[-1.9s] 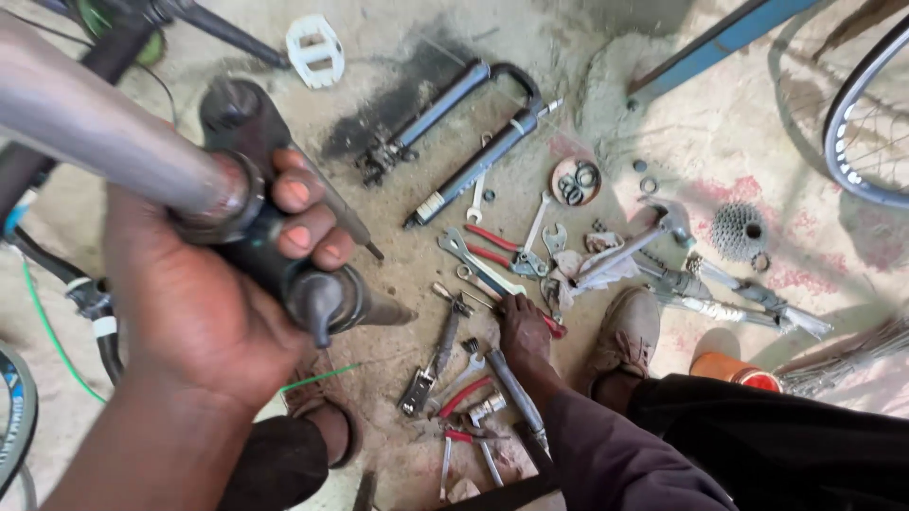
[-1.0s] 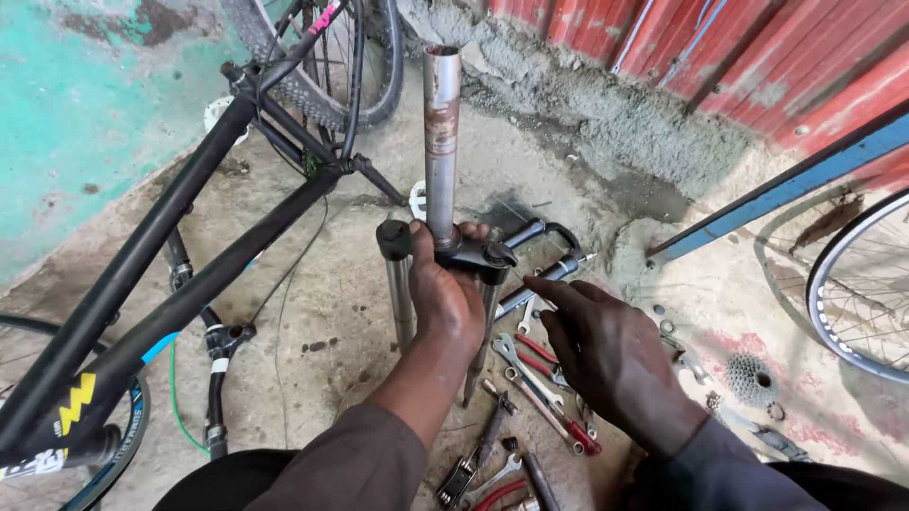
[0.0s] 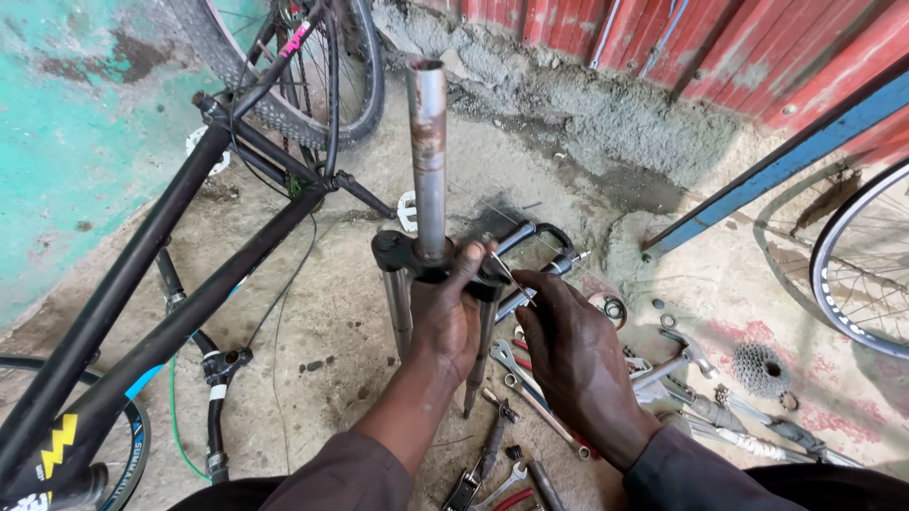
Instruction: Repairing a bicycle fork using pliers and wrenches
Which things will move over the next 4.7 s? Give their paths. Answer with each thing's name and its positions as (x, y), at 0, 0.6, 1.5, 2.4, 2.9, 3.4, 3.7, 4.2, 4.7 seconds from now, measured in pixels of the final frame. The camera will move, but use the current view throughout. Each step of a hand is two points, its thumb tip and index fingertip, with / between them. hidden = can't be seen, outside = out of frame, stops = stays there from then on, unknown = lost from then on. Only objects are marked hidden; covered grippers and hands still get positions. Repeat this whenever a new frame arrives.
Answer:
fork upper assembly with silver steerer and stanchions: (433, 263) (432, 261) (473, 267) (464, 269) (477, 271) (488, 280) stops
thin silver hex key: (511, 278) (504, 280) (525, 261) (538, 286) (546, 282) (549, 281) (548, 285) (556, 287) (556, 278)
left hand: (474, 254)/(465, 246) (476, 255)/(458, 248) (412, 256)/(486, 246) (425, 256)/(455, 232) (441, 250)/(481, 239) (453, 255)/(485, 257) (446, 255)/(482, 253) (451, 253)/(470, 259) (460, 256)/(482, 260)
right hand: (521, 317)/(518, 279) (528, 311)/(516, 281) (534, 294)/(534, 266) (548, 314)/(542, 283) (549, 303)/(543, 272) (549, 281)/(529, 307) (540, 288)/(533, 300) (551, 305)/(559, 317) (565, 313)/(579, 321)

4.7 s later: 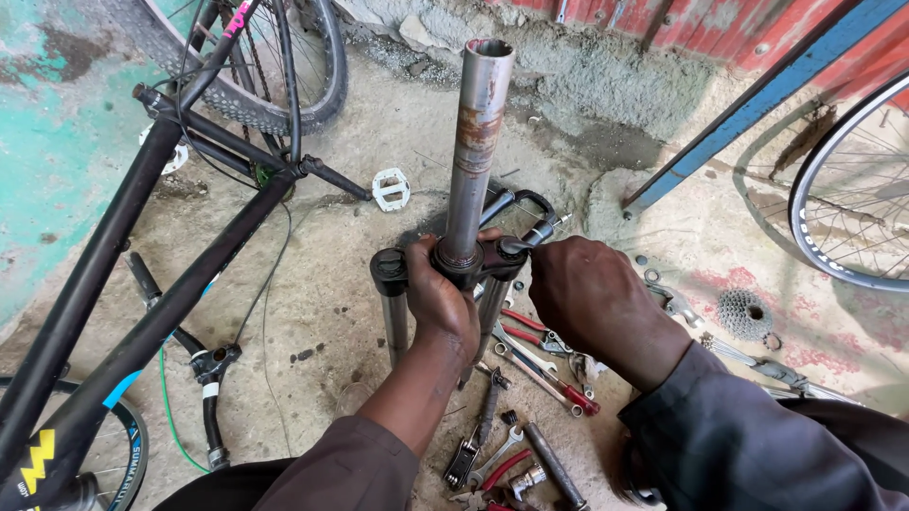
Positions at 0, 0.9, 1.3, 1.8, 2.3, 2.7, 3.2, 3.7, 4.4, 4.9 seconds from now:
fork upper assembly with silver steerer and stanchions: (457, 261) (458, 262) (457, 262) (425, 254) (422, 255) (433, 260) (429, 264) (445, 290) stops
thin silver hex key: (528, 247) (526, 246) (526, 247) (508, 270) (554, 247) (556, 244) (544, 250) (537, 241) (531, 244) (524, 256)
left hand: (427, 233)/(451, 235) (429, 235)/(451, 239) (430, 235)/(461, 241) (396, 231)/(440, 235) (390, 231)/(433, 232) (401, 230)/(451, 242) (401, 235)/(439, 247) (414, 261)/(449, 265) (416, 250)/(439, 255) (420, 243)/(428, 252)
right hand: (540, 281)/(555, 288) (545, 282)/(562, 290) (548, 278)/(564, 288) (520, 310)/(528, 306) (525, 285)/(515, 271) (511, 279)/(513, 269) (509, 281)/(506, 254) (529, 248)/(491, 263) (509, 244)/(484, 262) (513, 263)/(499, 290)

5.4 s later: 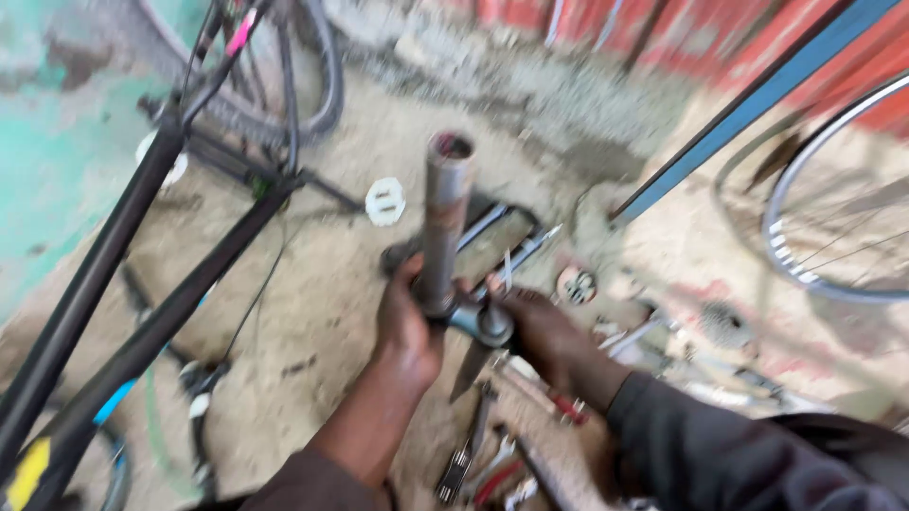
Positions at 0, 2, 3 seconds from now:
fork upper assembly with silver steerer and stanchions: (442, 299) (518, 367) (532, 355)
left hand: (416, 257)/(428, 259) (493, 353)/(500, 366) (512, 346)/(539, 351)
right hand: (489, 276)/(481, 299) (612, 327)/(605, 331) (632, 312)/(619, 320)

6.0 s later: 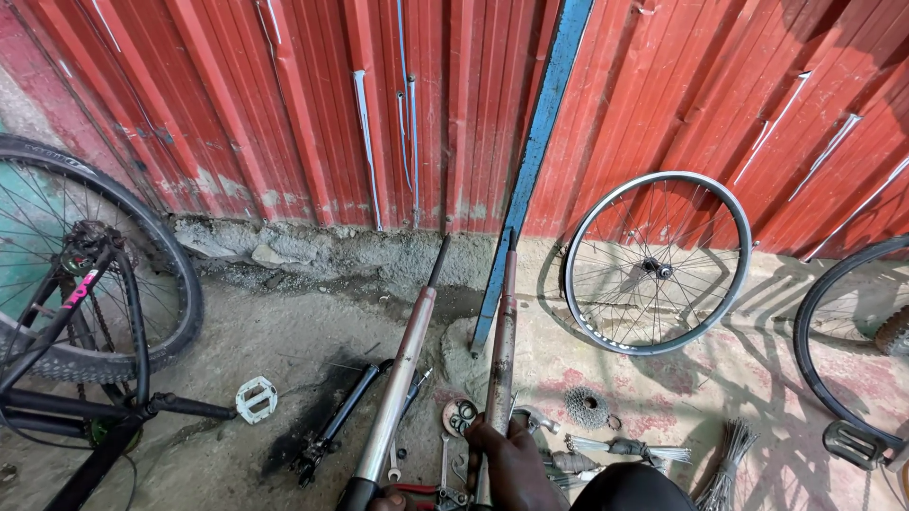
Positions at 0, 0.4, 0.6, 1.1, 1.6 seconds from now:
fork upper assembly with silver steerer and stanchions: (426, 490) outside (419, 507) outside outside

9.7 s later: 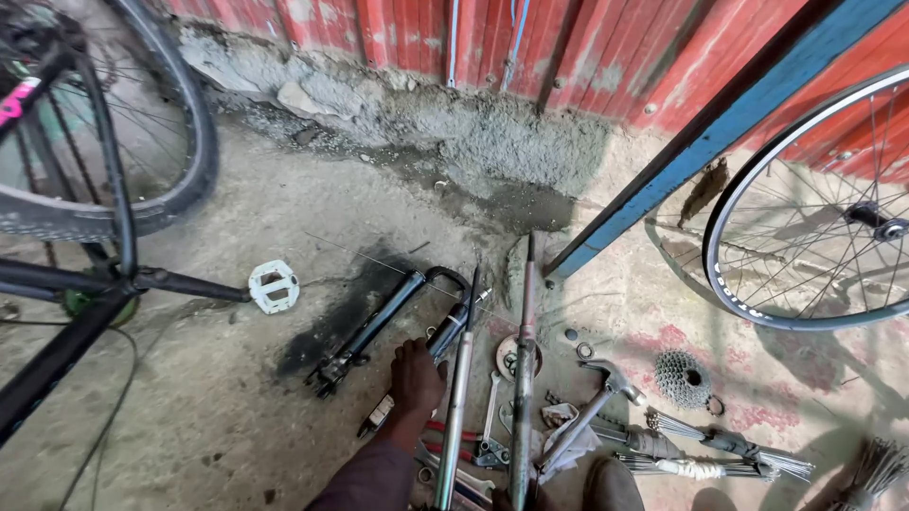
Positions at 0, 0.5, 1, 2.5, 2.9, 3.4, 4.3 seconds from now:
black fork lower legs with arch: (412, 334) (367, 315) (314, 453) outside outside outside outside
left hand: (438, 367)/(424, 353) (379, 339)/(371, 343) (294, 503)/(294, 490) outside outside outside outside

